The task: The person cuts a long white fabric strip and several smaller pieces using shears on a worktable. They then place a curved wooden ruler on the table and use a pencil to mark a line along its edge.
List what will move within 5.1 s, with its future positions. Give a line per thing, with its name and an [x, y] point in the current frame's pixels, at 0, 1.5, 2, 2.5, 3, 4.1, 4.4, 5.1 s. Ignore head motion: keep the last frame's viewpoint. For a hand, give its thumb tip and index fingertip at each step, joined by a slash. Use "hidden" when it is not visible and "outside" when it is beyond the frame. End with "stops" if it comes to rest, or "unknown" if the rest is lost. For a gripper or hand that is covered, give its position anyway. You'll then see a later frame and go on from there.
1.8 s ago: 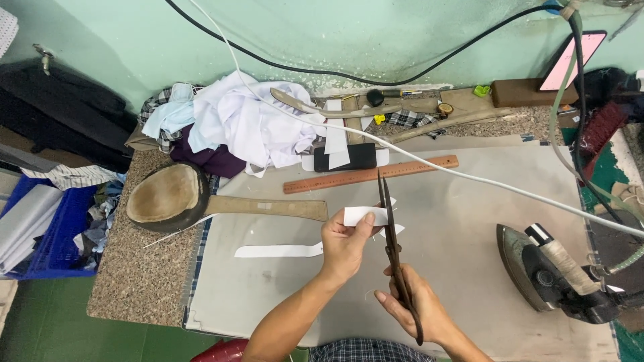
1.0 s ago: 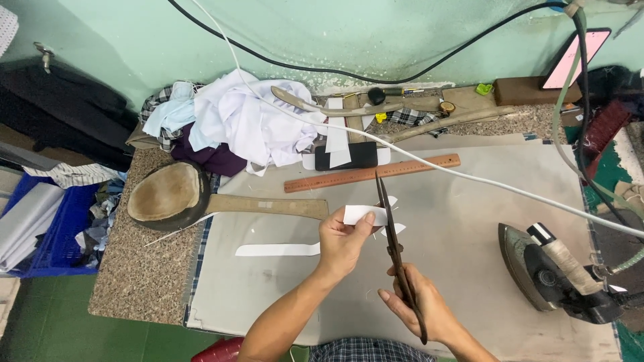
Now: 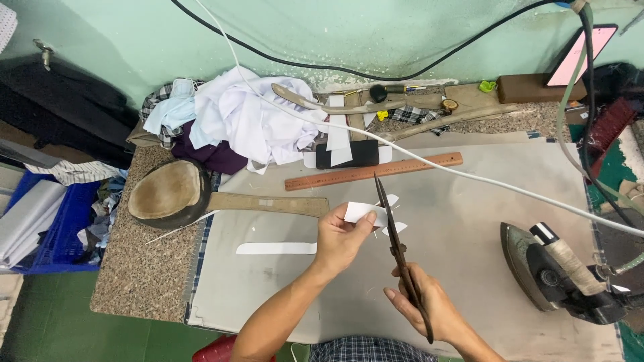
right hand: [389, 292]/[393, 279] [394, 292]/[399, 282] [397, 293]/[401, 282] [398, 293]/[401, 284] [399, 295]/[403, 284] [401, 297]/[404, 289] stops

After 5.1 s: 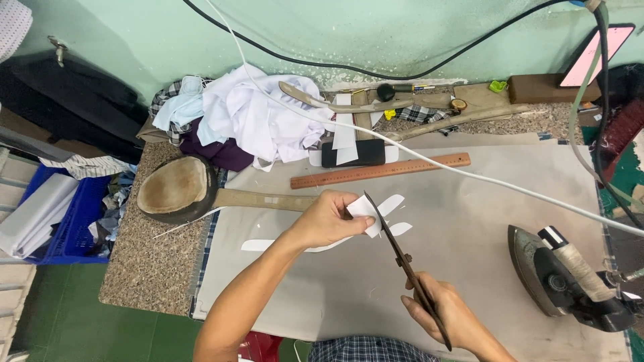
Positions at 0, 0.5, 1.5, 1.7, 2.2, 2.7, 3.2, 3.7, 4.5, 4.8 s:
large dark metal shears: [404, 260] [402, 261] [385, 257] [386, 258] [428, 215] [373, 247] [360, 256] [364, 252] stops
small white fabric piece with a rounded corner: [364, 212] [362, 213] [351, 209] [351, 209] [366, 244] [318, 220] [320, 215] [322, 216] stops
left hand: [372, 221]/[371, 226] [370, 223]/[365, 228] [355, 210]/[358, 205] [355, 208]/[359, 205] [373, 244]/[377, 246] [329, 220]/[334, 214] [330, 215]/[332, 209] stops
right hand: [404, 300]/[410, 294] [404, 301]/[409, 294] [373, 304]/[376, 286] [371, 305]/[379, 293] [391, 247]/[404, 231] [364, 301]/[363, 259] [349, 308]/[353, 287] [355, 299]/[360, 283] [358, 296]/[364, 282] [359, 295]/[366, 284]

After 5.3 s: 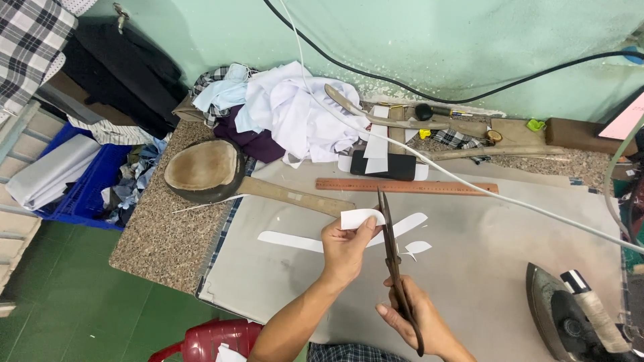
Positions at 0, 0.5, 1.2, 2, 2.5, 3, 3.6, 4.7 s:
right hand: [380, 307]/[384, 289] [381, 304]/[387, 291] [381, 305]/[386, 290] [384, 302]/[390, 293] [384, 302]/[391, 294] [387, 302]/[393, 293] [388, 301]/[394, 294] [394, 303]/[399, 296]

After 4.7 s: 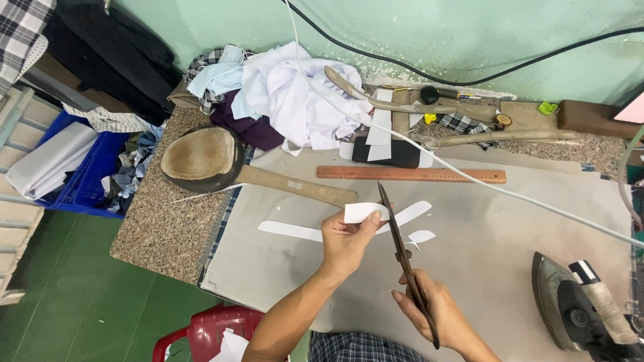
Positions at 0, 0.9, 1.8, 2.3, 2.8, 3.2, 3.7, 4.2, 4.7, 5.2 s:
large dark metal shears: [402, 255] [404, 257] [480, 237] stops
small white fabric piece with a rounded corner: [365, 212] [365, 212] [342, 252] [322, 236] [328, 243] [333, 248] [340, 255] [336, 252] [337, 253] [365, 287]
long white fabric strip: [320, 235] [320, 235] [320, 235] [341, 235] [359, 265] [410, 293] stops
left hand: [377, 215]/[378, 215] [377, 216]/[379, 218] [343, 253]/[343, 261] [321, 239]/[319, 231] [322, 261]/[325, 246] [350, 286]/[354, 282] [315, 272]/[309, 274] [341, 262]/[336, 253] [342, 259]/[343, 257] [366, 285]/[365, 287]
right hand: [397, 296]/[402, 289] [401, 296]/[405, 289] [468, 260]/[479, 256] [399, 227]/[388, 209] [427, 314]/[428, 302] [463, 321]/[475, 303] [351, 287]/[359, 273] [362, 263]/[367, 253] [365, 274]/[371, 265] [367, 297]/[362, 299]

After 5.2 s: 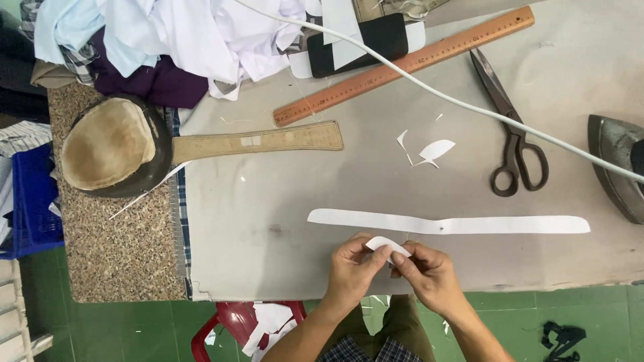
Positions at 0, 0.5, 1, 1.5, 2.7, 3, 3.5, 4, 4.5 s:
small white fabric piece with a rounded corner: [387, 247] [379, 249] [319, 216] [315, 216] [469, 260] [534, 182] [452, 219] [378, 158] [346, 152]
steam iron with wrapped handle: [620, 166] [620, 166] [620, 166] [620, 166] [620, 166] [620, 166] [620, 166] [630, 170] outside
left hand: [389, 248]/[388, 249] [372, 252]/[374, 254] [284, 237]/[272, 223] [285, 237]/[272, 222] [339, 250]/[326, 230] [424, 245]/[403, 211] [441, 220]/[436, 222] [367, 166]/[369, 170] [331, 170]/[315, 158]
right hand: [394, 260]/[389, 262] [387, 260]/[386, 259] [334, 221]/[327, 220] [325, 211]/[316, 214] [481, 279]/[475, 260] [552, 204]/[542, 180] [488, 228]/[469, 216] outside outside

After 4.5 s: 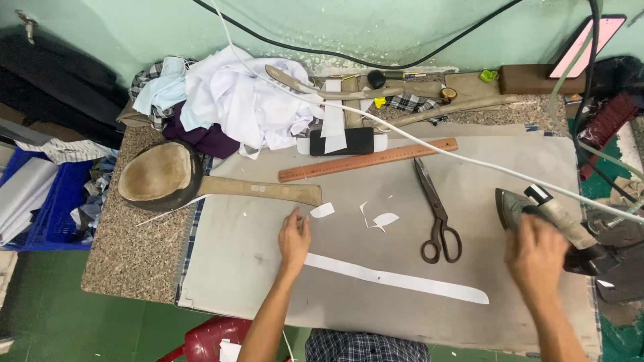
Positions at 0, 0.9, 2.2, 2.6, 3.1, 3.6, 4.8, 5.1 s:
small white fabric piece with a rounded corner: [322, 210] [322, 210] [322, 210] [322, 210] [316, 212] [363, 258] [365, 265] [365, 265]
long white fabric strip: [379, 278] [381, 271] [381, 267] [378, 268] [350, 263] [284, 221] [292, 220] [292, 220]
left hand: [307, 219]/[298, 209] [338, 278]/[326, 255] [336, 274]/[324, 253] [335, 274]/[324, 254] [332, 275]/[322, 255] [260, 241]/[241, 229] [374, 294]/[366, 268] [330, 237]/[328, 226]
right hand: [513, 231]/[524, 216] [452, 289]/[463, 287] [435, 277]/[448, 273] [429, 276]/[440, 271] [319, 216]/[323, 209] [366, 251]/[361, 258] [393, 228]/[390, 219] [375, 175]/[374, 172]

